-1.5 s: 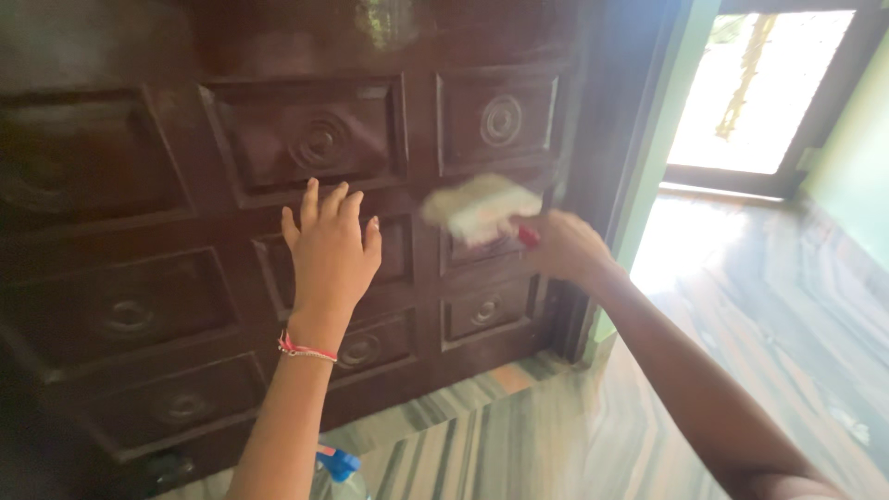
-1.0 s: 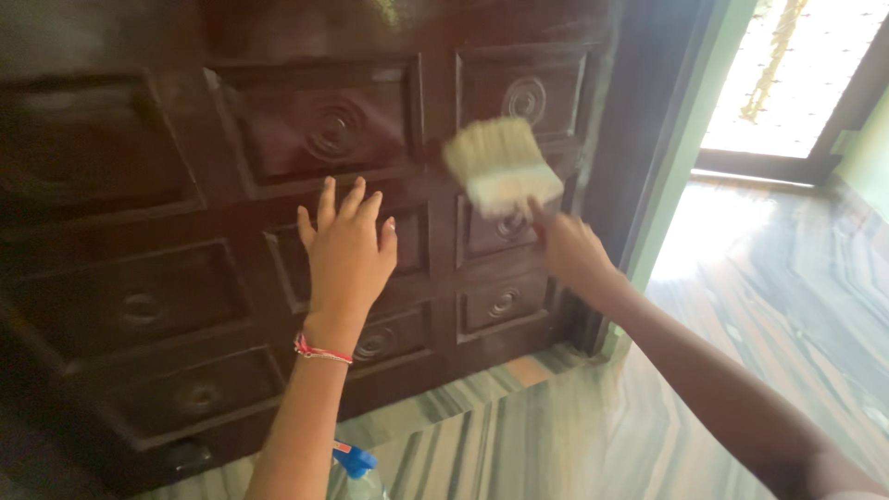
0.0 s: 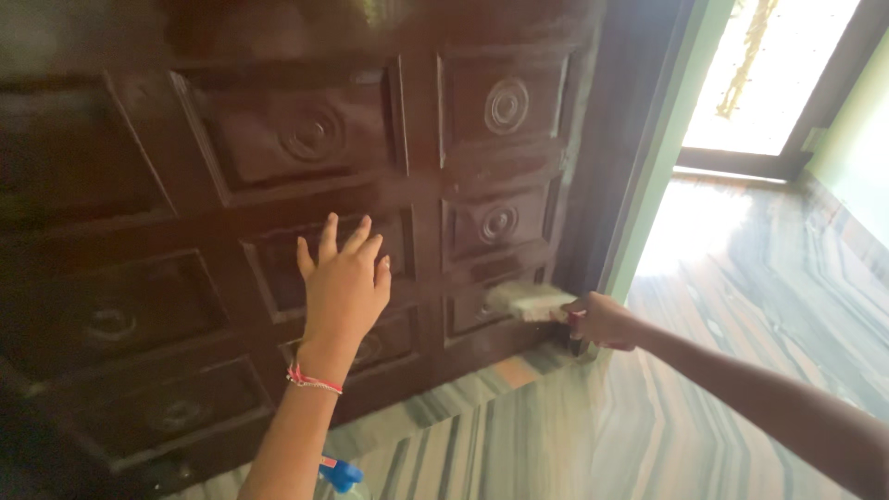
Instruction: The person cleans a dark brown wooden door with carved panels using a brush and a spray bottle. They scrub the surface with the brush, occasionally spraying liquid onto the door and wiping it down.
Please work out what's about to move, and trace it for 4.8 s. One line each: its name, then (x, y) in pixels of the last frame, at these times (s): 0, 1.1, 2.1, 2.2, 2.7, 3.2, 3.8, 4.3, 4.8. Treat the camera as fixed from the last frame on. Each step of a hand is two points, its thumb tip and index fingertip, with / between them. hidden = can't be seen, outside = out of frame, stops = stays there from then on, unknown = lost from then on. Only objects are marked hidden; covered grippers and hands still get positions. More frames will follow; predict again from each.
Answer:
wide paintbrush with red handle: (539, 303) (518, 184) (500, 133) (494, 196) (503, 244) (444, 224) (370, 200) (354, 157) (290, 275)
left hand: (384, 259)/(377, 237) (391, 276)/(383, 255) (404, 275)/(396, 251) (402, 275)/(393, 252) (403, 276)/(395, 254) (374, 271)/(363, 248) (327, 268)/(314, 242) (287, 265)/(267, 237) (290, 336)/(260, 336)
right hand: (573, 322)/(567, 315) (538, 245)/(536, 204) (513, 203)/(520, 152) (510, 255)/(515, 211) (536, 303)/(527, 254) (395, 107)/(405, 94) (408, 269)/(393, 212) (384, 232)/(388, 176) (321, 364)/(323, 283)

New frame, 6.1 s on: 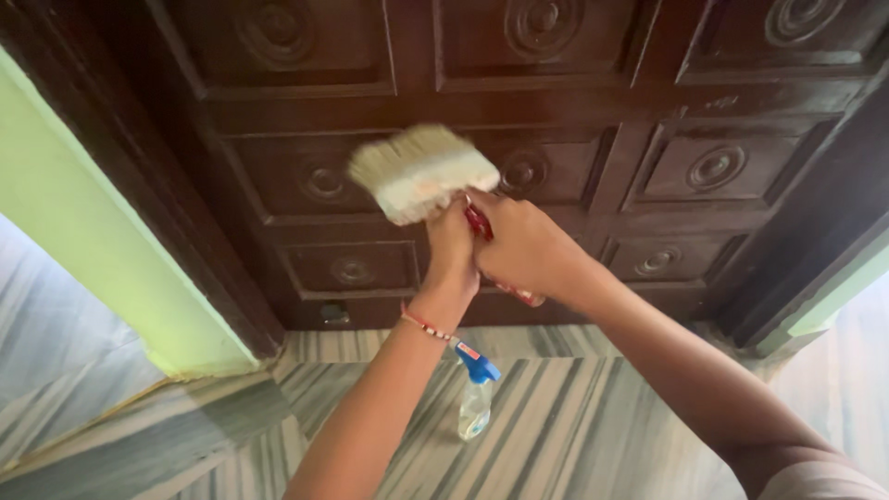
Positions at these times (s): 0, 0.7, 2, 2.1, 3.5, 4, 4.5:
wide paintbrush with red handle: (438, 187) (312, 200) (259, 200) (307, 196) (207, 94) (541, 154) (597, 119)
left hand: (459, 191)/(468, 202) (342, 229)/(314, 227) (301, 240)/(274, 221) (339, 241)/(303, 216) (255, 146)/(199, 99) (547, 218)/(543, 137) (616, 146)/(585, 113)
right hand: (491, 250)/(473, 200) (532, 187)/(590, 98) (569, 157)/(612, 84) (570, 155)/(613, 82) (628, 140)/(639, 114) (623, 141)/(641, 110) (638, 142)/(616, 131)

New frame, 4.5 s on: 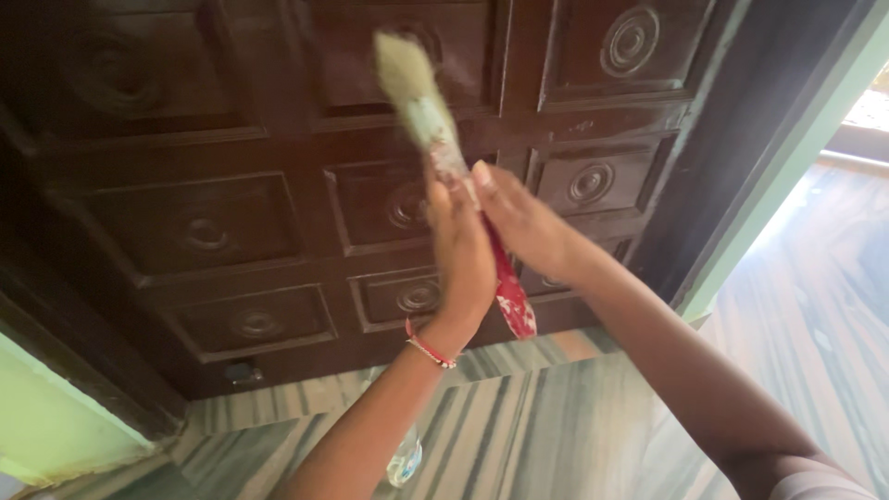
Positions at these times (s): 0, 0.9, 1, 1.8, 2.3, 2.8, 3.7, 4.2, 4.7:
wide paintbrush with red handle: (444, 153) (739, 135) (776, 147) (392, 213) (641, 197) (460, 244) (603, 272) (457, 307) (497, 202)
left hand: (459, 178)/(432, 149) (574, 201)/(546, 169) (564, 204)/(535, 171) (402, 180)/(382, 159) (352, 168)/(334, 145) (363, 202)/(341, 183) (330, 262)/(305, 245) (358, 270)/(333, 254) (383, 244)/(356, 224)
right hand: (482, 171)/(472, 161) (744, 190)/(741, 177) (766, 198)/(777, 183) (425, 273)/(404, 236) (654, 259)/(644, 222) (483, 313)/(468, 272) (607, 321)/(617, 299) (478, 361)/(478, 335) (515, 289)/(523, 239)

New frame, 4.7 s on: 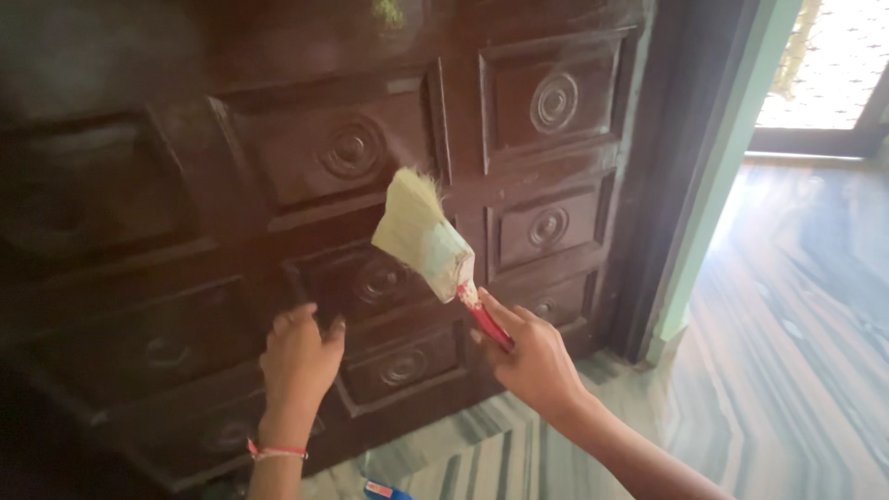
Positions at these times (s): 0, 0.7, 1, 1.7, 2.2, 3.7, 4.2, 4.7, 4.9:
wide paintbrush with red handle: (447, 262) (487, 349) (371, 368) (555, 294) (356, 290) (67, 359) (136, 352) (208, 329) (240, 312)
clear spray bottle with blue nozzle: (388, 493) (388, 493) (388, 493) (388, 493) (388, 493) outside (378, 438) (476, 387) (514, 372)
left hand: (341, 323)/(310, 306) (326, 318)/(294, 306) (340, 322)/(306, 305) (353, 328)/(327, 318) (398, 310)/(394, 347) outside/(22, 312) (61, 276)/(97, 290) (194, 255)/(214, 269) (238, 245)/(255, 260)
right hand: (481, 348)/(480, 294) (504, 399)/(501, 379) (428, 412)/(421, 375) (551, 346)/(550, 337) (395, 373)/(387, 332) (168, 465)/(196, 449) (332, 385)/(357, 380) (456, 338)/(464, 331) (509, 315)/(520, 309)

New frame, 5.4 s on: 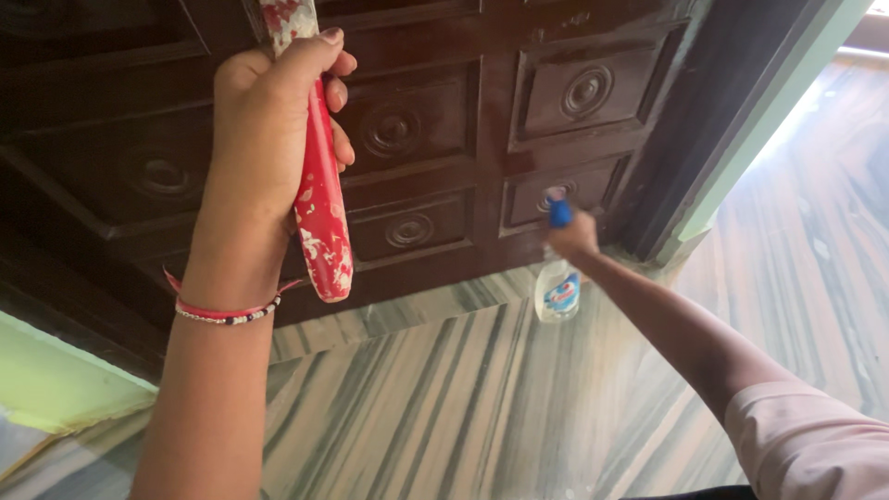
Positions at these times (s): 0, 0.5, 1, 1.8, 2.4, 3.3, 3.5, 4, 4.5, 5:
wide paintbrush with red handle: (311, 118) (309, 139) (301, 170) (312, 167) (406, 170) (327, 297) (375, 278) (634, 231) (321, 274) (357, 282)
clear spray bottle with blue nozzle: (558, 276) (488, 312) (426, 336) (528, 305) (611, 269) (631, 288) stops
left hand: (328, 39)/(347, 77) (322, 54)/(341, 90) (315, 55)/(333, 95) (346, 92)/(358, 132) (413, 218)/(414, 242) (357, 292)/(363, 303) (419, 304)/(420, 310) (406, 233)/(406, 258) (374, 239)/(377, 241) (338, 223)/(342, 222)
right hand: (546, 232)/(555, 221) (446, 272)/(464, 265) (376, 293)/(402, 283) (504, 246)/(523, 252) (612, 217)/(634, 223) (482, 287)/(484, 316) (378, 297)/(377, 322) (608, 263)/(601, 266) (352, 333)/(359, 331) (378, 314)/(370, 292)

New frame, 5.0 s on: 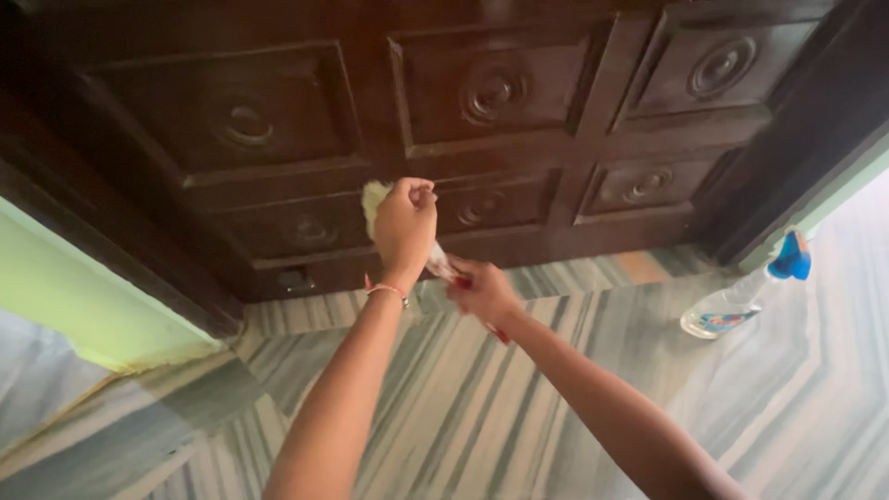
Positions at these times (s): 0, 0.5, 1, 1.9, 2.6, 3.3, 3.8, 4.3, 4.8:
wide paintbrush with red handle: (432, 256) (536, 240) (472, 244) (544, 237) (465, 240) (530, 246) (547, 273) (656, 240) (338, 282)
left hand: (426, 191)/(429, 190) (416, 149)/(424, 147) (386, 143)/(394, 139) (484, 80)/(488, 77) (507, 102)/(502, 102) (548, 102)/(541, 105) (553, 115)/(545, 119) (512, 132)/(506, 133) (518, 129)/(510, 133)
right hand: (452, 291)/(444, 267) (535, 295)/(531, 287) (476, 293)/(474, 287) (539, 280)/(539, 264) (473, 279)/(466, 262) (511, 294)/(516, 277) (561, 309)/(559, 288) (635, 253)/(626, 267) (390, 339)/(384, 323)

